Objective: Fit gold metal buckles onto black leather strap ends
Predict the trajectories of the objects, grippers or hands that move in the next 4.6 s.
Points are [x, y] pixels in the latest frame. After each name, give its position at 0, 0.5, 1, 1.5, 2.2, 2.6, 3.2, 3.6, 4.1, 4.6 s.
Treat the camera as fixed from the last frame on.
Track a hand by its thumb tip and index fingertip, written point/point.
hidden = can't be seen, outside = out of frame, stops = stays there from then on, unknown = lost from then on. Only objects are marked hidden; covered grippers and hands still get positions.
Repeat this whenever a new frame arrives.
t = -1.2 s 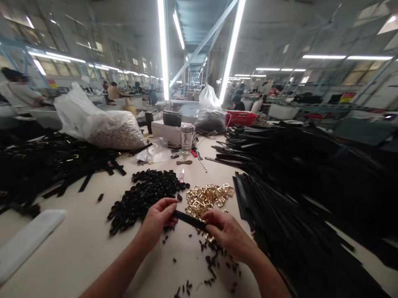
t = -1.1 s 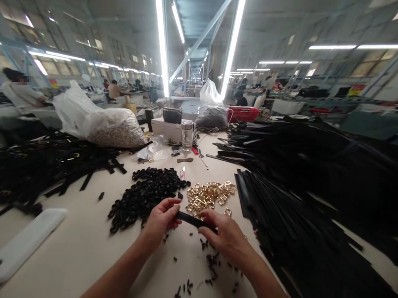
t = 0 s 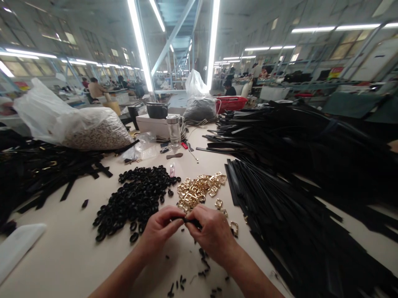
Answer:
black leather strap: [193, 222] [202, 206] [192, 218] [203, 208] [207, 208] [197, 217] [194, 223] [192, 219] [211, 198] [214, 196]
black keeper loop: hidden hidden hidden hidden [174, 190] [181, 211] [186, 221] [188, 218] hidden hidden
left hand: [182, 220]/[185, 216] [174, 220]/[175, 228] [177, 212]/[174, 213] [167, 200]/[167, 199] [173, 193]/[172, 198] [179, 208]/[175, 213] [185, 222]/[182, 219] [186, 217]/[183, 216] [165, 198]/[164, 196] [165, 219]/[168, 215]
right hand: [189, 221]/[189, 222] [201, 207]/[202, 210] [186, 221]/[186, 218] [200, 206]/[201, 211] [201, 203]/[200, 206] [192, 212]/[191, 215] [180, 229]/[182, 207] [187, 222]/[189, 217] [211, 201]/[208, 200] [212, 196]/[213, 200]

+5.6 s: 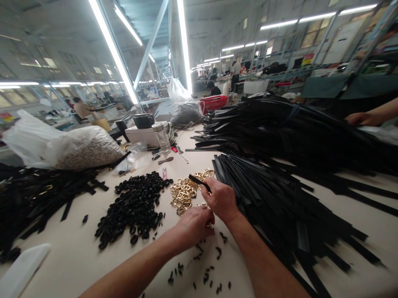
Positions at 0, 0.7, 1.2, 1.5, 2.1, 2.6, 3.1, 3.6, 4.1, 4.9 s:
black leather strap: [205, 185] [194, 195] [192, 199] [191, 199] [179, 202] [182, 205] [184, 197] [181, 200] [180, 210] [181, 211]
gold metal buckle: [210, 223] [171, 200] [167, 201] [166, 200] [175, 207] [174, 209] [167, 200] [163, 199] [165, 200] [171, 207]
left hand: [210, 229]/[212, 225] [168, 206]/[172, 199] [167, 202]/[164, 200] [165, 202]/[163, 198] [172, 210]/[176, 214] [175, 209]/[174, 208] [165, 201]/[165, 198] [161, 201]/[161, 199] [163, 199]/[163, 199] [169, 203]/[168, 199]
right hand: [203, 185]/[203, 187] [191, 196]/[189, 197] [187, 200]/[185, 201] [186, 199]/[185, 202] [175, 206]/[179, 209] [175, 209]/[178, 213] [182, 200]/[182, 204] [181, 202]/[182, 209] [175, 210]/[173, 216] [178, 216]/[176, 222]

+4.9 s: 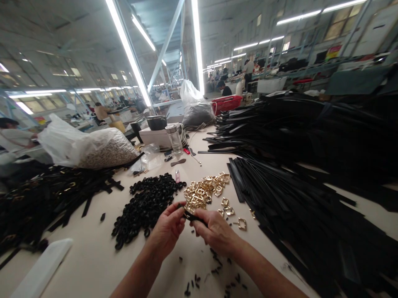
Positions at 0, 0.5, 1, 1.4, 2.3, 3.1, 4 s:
black leather strap: [198, 219] [189, 215] [196, 220] [198, 218] [199, 216] [196, 216] [194, 230]
gold metal buckle: [187, 214] [190, 219] [193, 220] [190, 216] [192, 217] [194, 216] [193, 222]
left hand: [185, 209]/[183, 204] [191, 213]/[185, 214] [194, 221]/[192, 222] [188, 213]/[185, 215] [190, 216]/[187, 217] [193, 216]/[189, 216] [197, 226]/[195, 228]
right hand: [194, 223]/[192, 230] [190, 223]/[190, 231] [194, 225]/[198, 238] [197, 220]/[195, 226] [199, 218]/[196, 224] [196, 218]/[201, 224] [197, 215]/[200, 219]

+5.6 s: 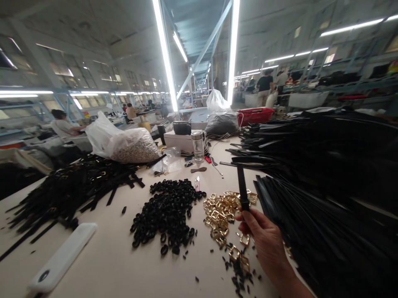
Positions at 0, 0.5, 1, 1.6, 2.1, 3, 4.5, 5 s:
black leather strap: [244, 195] [239, 195] [229, 197] [222, 206] [213, 208] [213, 212] [194, 225] [200, 223]
black keeper loop: [245, 204] [242, 206] [233, 210] [225, 218] [218, 220] [219, 223] hidden hidden
black keeper loop: hidden hidden hidden [202, 214] [213, 223] [215, 231] hidden hidden
right hand: [243, 211]/[240, 211] [242, 213]/[239, 213] [233, 218]/[230, 217] [225, 223]/[221, 223] [221, 228]/[215, 230] [218, 234]/[216, 236] unknown

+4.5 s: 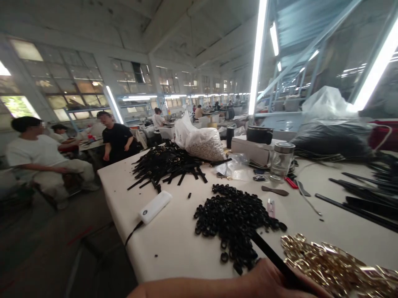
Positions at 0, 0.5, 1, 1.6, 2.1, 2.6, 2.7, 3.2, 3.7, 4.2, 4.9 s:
black leather strap: [277, 261] [286, 265] [298, 270] [291, 273] hidden hidden hidden hidden hidden hidden hidden
left hand: outside/[332, 296] [311, 281]/[332, 297] [315, 289]/[307, 279] outside [235, 197]/[232, 201] unknown

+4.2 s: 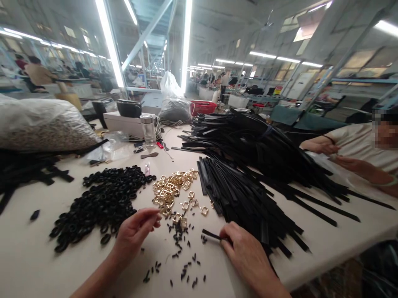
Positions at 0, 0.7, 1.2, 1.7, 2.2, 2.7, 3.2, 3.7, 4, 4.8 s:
black leather strap: [219, 238] [162, 221] [167, 222] [178, 216] [167, 209] [170, 209] [163, 219] [159, 226] [160, 222] [164, 244]
left hand: [155, 220]/[158, 213] [153, 211]/[154, 202] [144, 203]/[149, 197] [145, 203]/[147, 202] [145, 204]/[149, 198] [106, 192]/[103, 187] [89, 230]/[93, 210] [130, 236]/[131, 244] [80, 242]/[82, 243] [129, 228]/[130, 213]
right hand: [227, 240]/[221, 241] [166, 213]/[163, 213] [166, 227]/[170, 228] [188, 192]/[183, 187] [166, 216]/[165, 204] [171, 214]/[168, 209] [165, 225]/[162, 217] [161, 231]/[158, 226] [164, 224]/[162, 231] [183, 198]/[181, 186]

